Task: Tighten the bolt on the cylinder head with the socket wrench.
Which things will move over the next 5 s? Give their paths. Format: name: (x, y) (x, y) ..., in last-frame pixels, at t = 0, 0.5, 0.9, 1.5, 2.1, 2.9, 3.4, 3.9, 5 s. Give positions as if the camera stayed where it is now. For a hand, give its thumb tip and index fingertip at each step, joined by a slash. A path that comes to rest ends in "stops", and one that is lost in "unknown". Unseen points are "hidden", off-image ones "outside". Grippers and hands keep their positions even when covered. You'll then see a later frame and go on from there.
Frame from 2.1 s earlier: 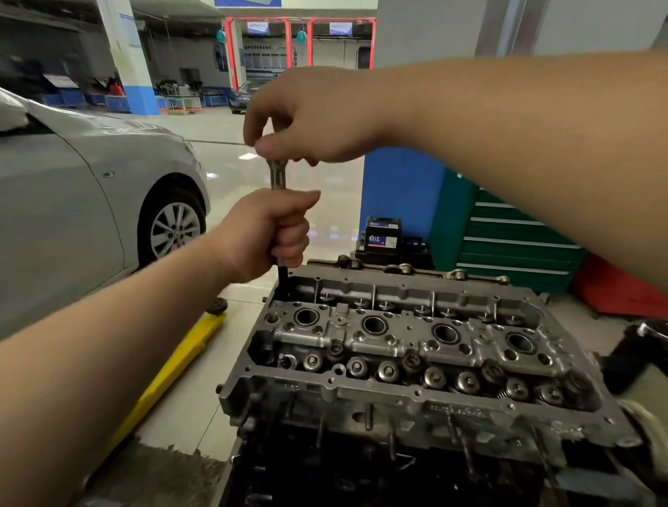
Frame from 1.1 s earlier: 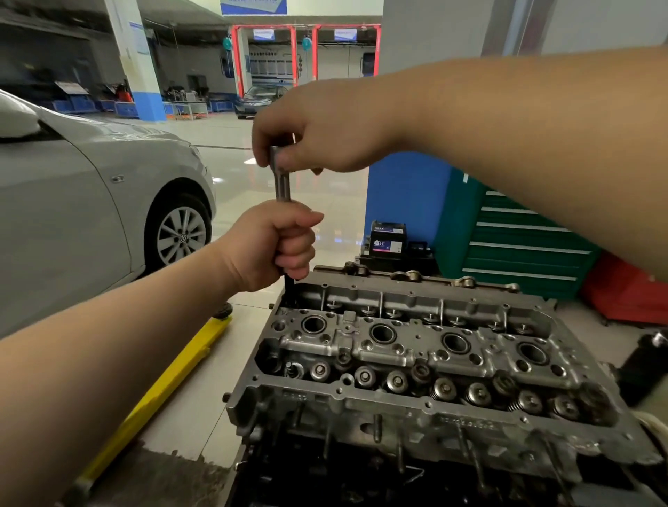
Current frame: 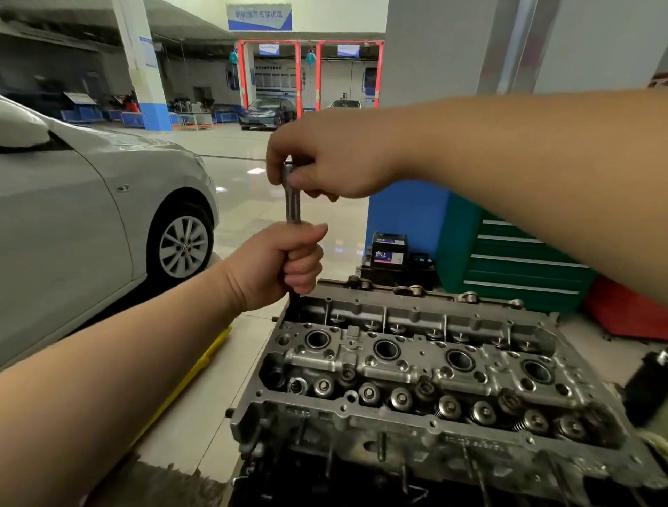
ratchet wrench with red and black handle: (663, 358) (663, 358) (663, 358) hidden hidden outside outside (443, 199) (380, 128)
left hand: (330, 233)/(290, 252) (308, 207)/(309, 236) (325, 245)/(278, 247) (311, 236)/(306, 247) (320, 241)/(280, 248) (311, 215)/(313, 223) (314, 212)/(314, 235) (307, 225)/(311, 247) (295, 225)/(305, 254)
right hand: (287, 178)/(278, 184) (270, 175)/(283, 178) (280, 178)/(258, 172) (278, 170)/(266, 176) (284, 187)/(269, 180) outside (644, 293)/(638, 301) (316, 113)/(345, 185) (279, 130)/(333, 165)

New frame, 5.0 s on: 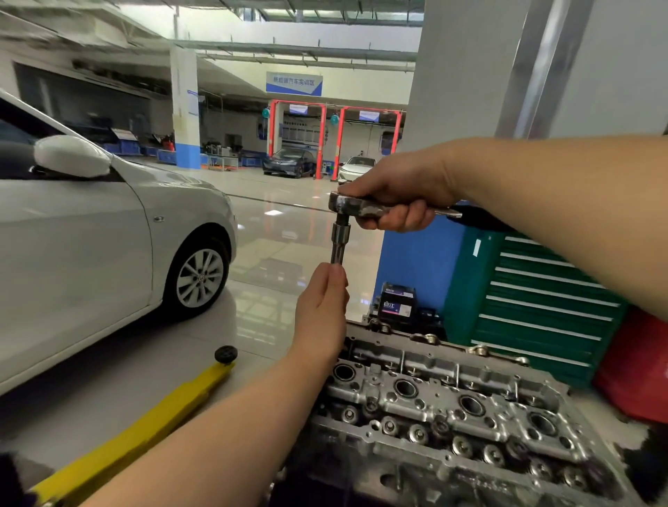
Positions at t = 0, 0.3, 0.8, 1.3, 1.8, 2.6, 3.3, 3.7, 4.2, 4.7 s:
ratchet wrench with red and black handle: (428, 212) (450, 219) (451, 213) (415, 201) (396, 206) (433, 246) (389, 214) (377, 213) (378, 219) (382, 211)
left hand: (337, 269)/(341, 294) (341, 267)/(342, 291) (340, 265)/(343, 290) (334, 267)/(338, 295) (333, 269)/(340, 297) (323, 263)/(337, 297) (321, 260)/(343, 289) (339, 258)/(341, 285) (329, 261)/(339, 279) (331, 267)/(346, 284)
right hand: (336, 195)/(375, 226) (343, 193)/(377, 226) (344, 195)/(379, 221) (332, 194)/(372, 217) (327, 205)/(368, 218) (332, 220)/(342, 222) (333, 210)/(337, 207) (326, 212)/(333, 218) (317, 211)/(363, 216) (348, 219)/(324, 202)

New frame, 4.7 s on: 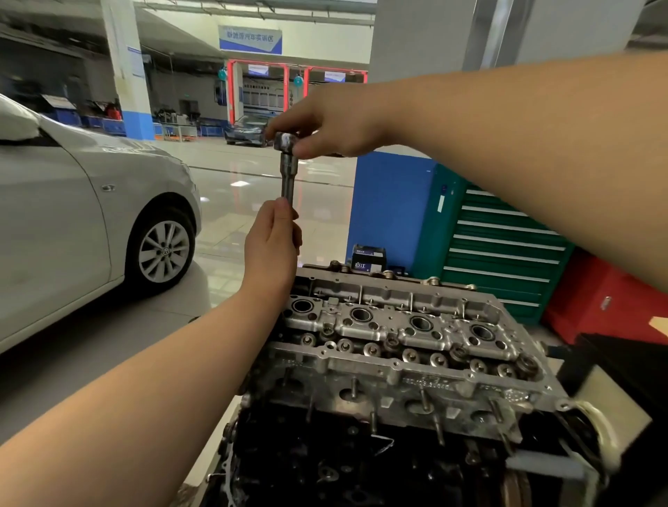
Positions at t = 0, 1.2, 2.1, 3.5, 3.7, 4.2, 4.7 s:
steel socket extension bar: (287, 209) (286, 213) (304, 204) (293, 209) stops
ratchet wrench with red and black handle: (329, 141) (391, 158) (402, 160) (274, 129) (238, 129) (205, 153) (244, 128)
left hand: (282, 203)/(300, 221) (277, 201)/(294, 227) (511, 99)/(462, 196) (263, 132)/(279, 130) (241, 135)/(231, 135) (161, 171)/(156, 147) (246, 135)/(242, 137)
right hand: (294, 149)/(270, 134) (283, 156)/(328, 148) (538, 132)/(486, 126) (267, 182)/(278, 209) (264, 184)/(272, 212) (262, 182)/(272, 205) (263, 187)/(273, 211)

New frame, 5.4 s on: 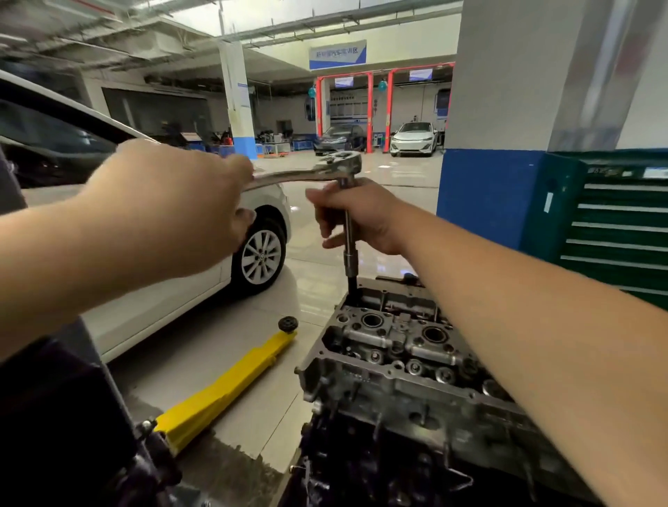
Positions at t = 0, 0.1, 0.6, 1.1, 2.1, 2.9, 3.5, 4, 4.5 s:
ratchet wrench with red and black handle: (256, 181) (265, 180) (289, 157) (284, 180) (322, 156) (260, 170) (277, 164) (300, 158) (320, 151)
left hand: (252, 207)/(237, 176) (257, 201)/(244, 168) (294, 154)/(271, 168) (285, 200)/(275, 185) (311, 152)/(300, 152) (255, 185)/(247, 171) (261, 173)/(241, 171) unknown
right hand: (305, 196)/(318, 213) (309, 186)/(332, 206) (335, 174)/(330, 205) (308, 212)/(343, 231) (347, 212)/(343, 221) (334, 182)/(335, 213) (320, 204)/(330, 212) (330, 191)/(340, 214) (341, 201)/(347, 217)

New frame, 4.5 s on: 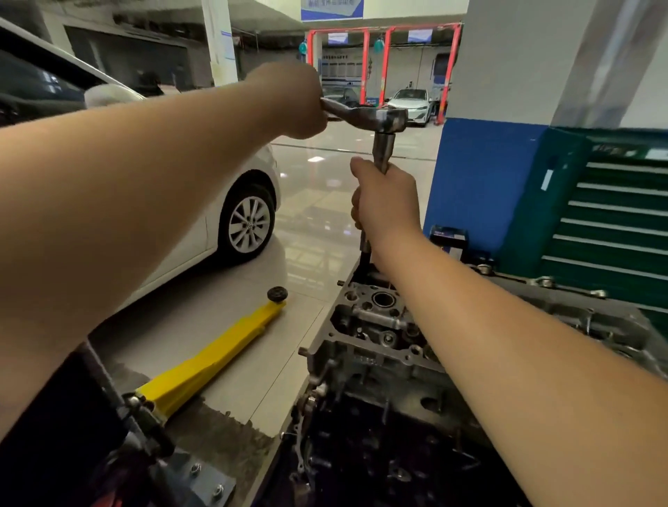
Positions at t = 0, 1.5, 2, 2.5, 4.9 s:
steel socket extension bar: (376, 193) (374, 196) (369, 209) (363, 223) (366, 247)
ratchet wrench with red and black handle: (329, 106) hidden hidden (349, 162) (376, 132)
right hand: (355, 165)/(362, 184) (368, 210)/(361, 193) unknown

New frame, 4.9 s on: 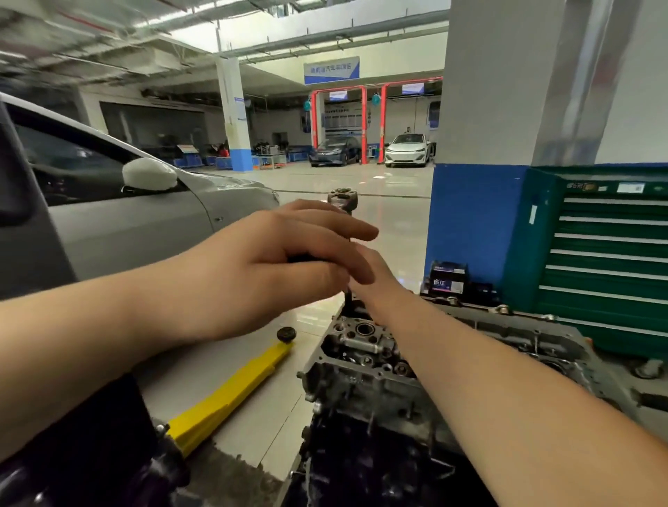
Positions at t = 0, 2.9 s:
steel socket extension bar: (348, 287) (346, 256)
left hand: (346, 275)/(377, 281) (326, 260)/(370, 202)

